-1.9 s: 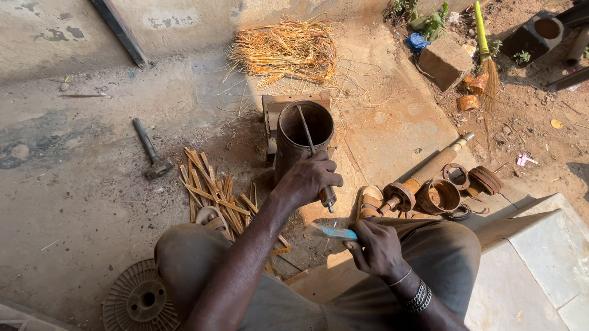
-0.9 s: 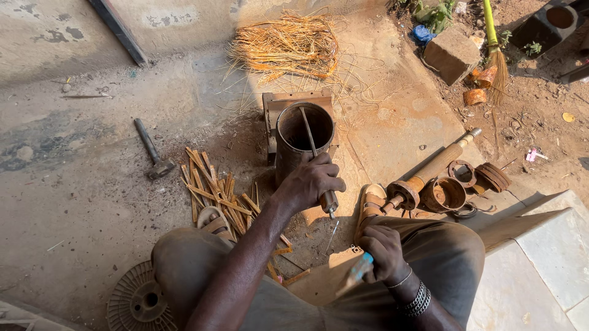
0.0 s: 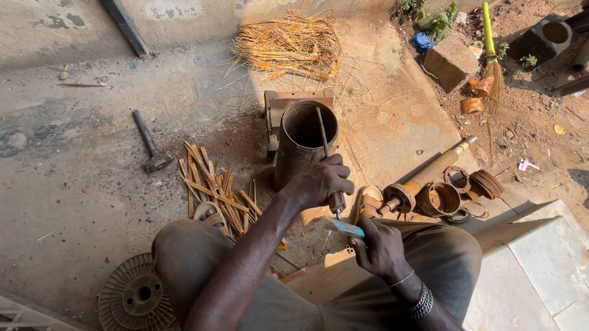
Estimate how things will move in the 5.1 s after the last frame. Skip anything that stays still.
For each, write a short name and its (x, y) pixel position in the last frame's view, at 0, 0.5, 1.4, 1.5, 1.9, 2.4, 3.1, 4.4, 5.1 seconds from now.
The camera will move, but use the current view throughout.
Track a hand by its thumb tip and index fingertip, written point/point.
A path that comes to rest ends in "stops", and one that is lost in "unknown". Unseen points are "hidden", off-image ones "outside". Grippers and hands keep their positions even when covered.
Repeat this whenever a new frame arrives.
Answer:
blue steel chisel: (358, 233) (367, 253) (355, 229) (367, 251) (366, 238) (374, 262) (368, 242) (361, 236) (364, 241)
right hand: (353, 239)/(365, 237) (357, 254)/(364, 243) (347, 234)/(364, 234) (358, 251)/(364, 238) (359, 243)/(367, 237) (362, 257)/(368, 247) (357, 245)/(364, 238) (350, 240)/(360, 237) (353, 239)/(363, 235)

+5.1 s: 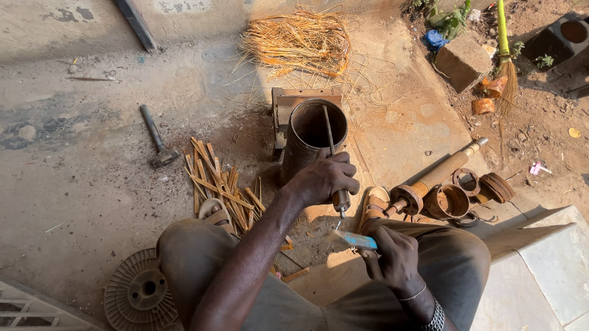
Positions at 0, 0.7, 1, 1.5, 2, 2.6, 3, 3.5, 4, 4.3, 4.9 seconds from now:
long screwdriver with brown handle: (334, 161) (336, 160) (335, 160) (327, 161) (278, 172) (262, 126) (250, 133) (243, 140) (252, 137) (250, 132) (244, 145)
blue steel chisel: (370, 243) (381, 259) (369, 232) (374, 246) (390, 215) (385, 209) (384, 214) (393, 210) (396, 210) (389, 208) (385, 203)
rusty cylindrical motor housing: (313, 143) (313, 143) (313, 143) (313, 143) (313, 143) (300, 151) (297, 151) (295, 151) (295, 146) stops
left hand: (348, 199)/(349, 194) (349, 195)/(352, 190) (352, 197)/(349, 192) (343, 191)/(345, 190) (295, 155)/(297, 144) (293, 111)/(280, 117) (285, 111)/(265, 111) (274, 117)/(265, 118) (270, 118)/(257, 116) (273, 115)/(256, 111) (271, 114)/(254, 108)
right hand: (359, 241)/(369, 237) (368, 260)/(376, 247) (362, 237)/(374, 235) (365, 251)/(369, 240) (374, 217)/(373, 231) (372, 206)/(377, 222) (374, 212)/(376, 222) (383, 207)/(383, 217) (386, 206)/(385, 218) (380, 206)/(381, 215) (376, 202)/(376, 210)

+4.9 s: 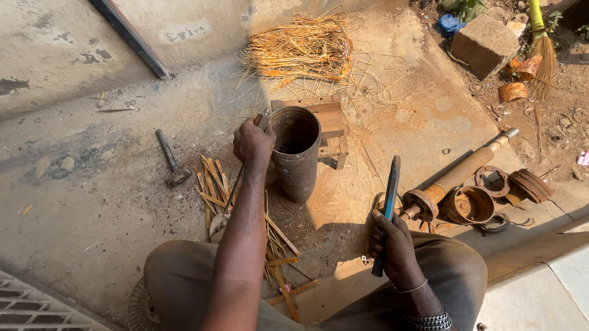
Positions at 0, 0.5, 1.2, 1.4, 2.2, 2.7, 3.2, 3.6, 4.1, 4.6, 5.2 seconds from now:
long screwdriver with brown handle: (247, 161) (251, 153) (321, 175) (320, 170) (317, 171) (315, 171) (314, 170) (312, 165) (316, 168) (312, 170) (310, 168)
blue steel chisel: (387, 214) (386, 208) (398, 225) (385, 228) (355, 245) (352, 245) (351, 244) (355, 237) (375, 258) (368, 233) (366, 242)
left hand: (270, 128)/(254, 124) (292, 134)/(279, 128) (347, 218)/(354, 215) (342, 211)/(346, 207) (346, 212)/(330, 211) (341, 217)/(329, 213) (341, 216)/(325, 213) (335, 206)/(330, 203) (341, 204)/(332, 205) stops
right hand: (377, 213)/(378, 222) (376, 206)/(377, 216) (388, 220)/(391, 230) (383, 225)/(379, 239) (350, 247)/(353, 252) (347, 249)/(351, 247) (344, 248)/(352, 252) (349, 243)/(362, 239) (369, 260)/(372, 244) (363, 237)/(373, 238) (358, 243)/(368, 241)

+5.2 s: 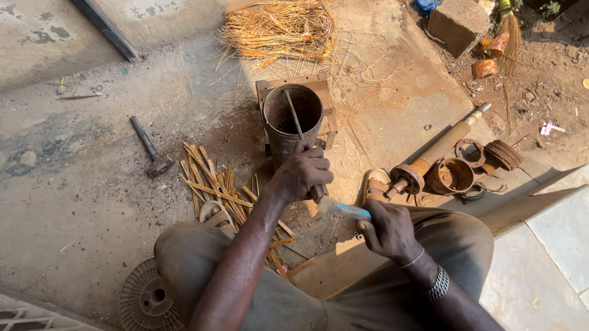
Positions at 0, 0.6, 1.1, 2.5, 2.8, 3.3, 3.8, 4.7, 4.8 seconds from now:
long screwdriver with brown handle: (304, 147) (305, 147) (300, 149) (322, 144) (325, 143) (330, 145) (331, 147) (334, 152) (338, 154)
blue steel chisel: (364, 215) (364, 235) (354, 217) (363, 224) (380, 221) (371, 215) (377, 213) (383, 224) (383, 224)
left hand: (335, 184)/(324, 183) (333, 180)/(326, 182) (329, 173)/(321, 182) (342, 184)/(337, 179) (351, 181)/(344, 180) (356, 185)/(350, 182) (358, 192)/(348, 188) (358, 194)/(351, 189) (359, 198)/(353, 192)
right hand: (356, 217)/(365, 214) (353, 238)/(365, 229) (349, 222)/(361, 220) (358, 226)/(370, 222) (371, 225)/(377, 214) (364, 217)/(376, 213) (372, 217)/(382, 215) (368, 228)/(378, 217) (369, 228)/(375, 214)

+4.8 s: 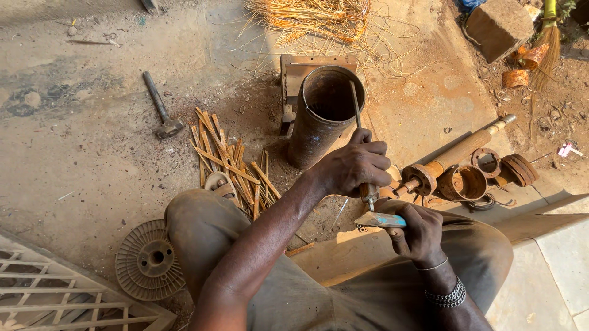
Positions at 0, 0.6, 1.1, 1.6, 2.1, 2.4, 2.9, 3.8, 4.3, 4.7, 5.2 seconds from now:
long screwdriver with brown handle: (362, 144) (344, 142) (345, 139) (339, 141) (336, 138) (333, 137) (331, 137) (329, 135) (325, 135) stops
blue steel chisel: (397, 222) (372, 217) (378, 220) (372, 249) (377, 249) (373, 250) (375, 225) (380, 235) (364, 216) (367, 235) (378, 206)
left hand: (376, 192)/(371, 185) (360, 198)/(342, 177) (356, 182)/(344, 178) (350, 177)/(337, 175) (341, 177)/(335, 175) (341, 174)/(333, 174) (339, 173)/(331, 172) (339, 168)/(333, 171) (339, 170)/(331, 171) (339, 172)/(331, 172) (344, 174)/(328, 171)
right hand: (383, 224)/(389, 210) (361, 222)/(377, 217) (371, 223)/(382, 217) (360, 247)/(379, 233) (366, 240)/(378, 231) (364, 244)/(373, 230) (362, 226)/(387, 224) (367, 236)/(379, 220) (356, 221)/(375, 218) (353, 235)/(375, 223) (364, 207)/(381, 209)

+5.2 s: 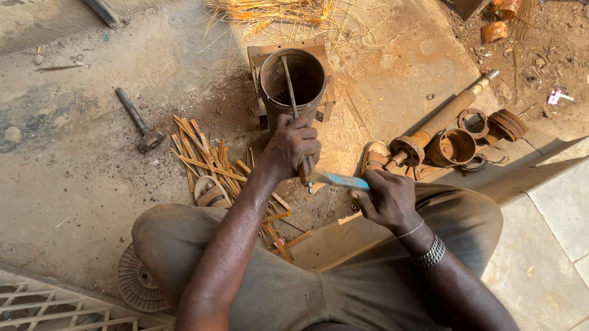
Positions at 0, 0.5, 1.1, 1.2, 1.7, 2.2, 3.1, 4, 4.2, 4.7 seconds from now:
long screwdriver with brown handle: (297, 123) (298, 126) (297, 126) (296, 126) (300, 126) (301, 129) (299, 126) (304, 131) (319, 157) (251, 77)
blue steel chisel: (362, 184) (349, 197) (346, 199) (349, 212) (352, 193) (369, 206) (377, 230) (386, 181) (389, 170) (374, 145)
left hand: (324, 158)/(308, 157) (317, 154)/(309, 158) (318, 153)/(309, 159) (317, 153)/(310, 157) (324, 156)/(313, 162) (326, 157)/(313, 161) (320, 157)/(312, 159) (337, 154)/(324, 161) (356, 178)/(338, 180) (274, 66)/(263, 72)
right hand: (348, 188)/(366, 187) (342, 205)/(362, 199) (345, 206)/(363, 201) (339, 219)/(361, 207) (344, 201)/(364, 195) (357, 213)/(363, 201) (366, 225)/(369, 210) (370, 186)/(387, 187) (374, 172)/(392, 180) (356, 143)/(365, 155)

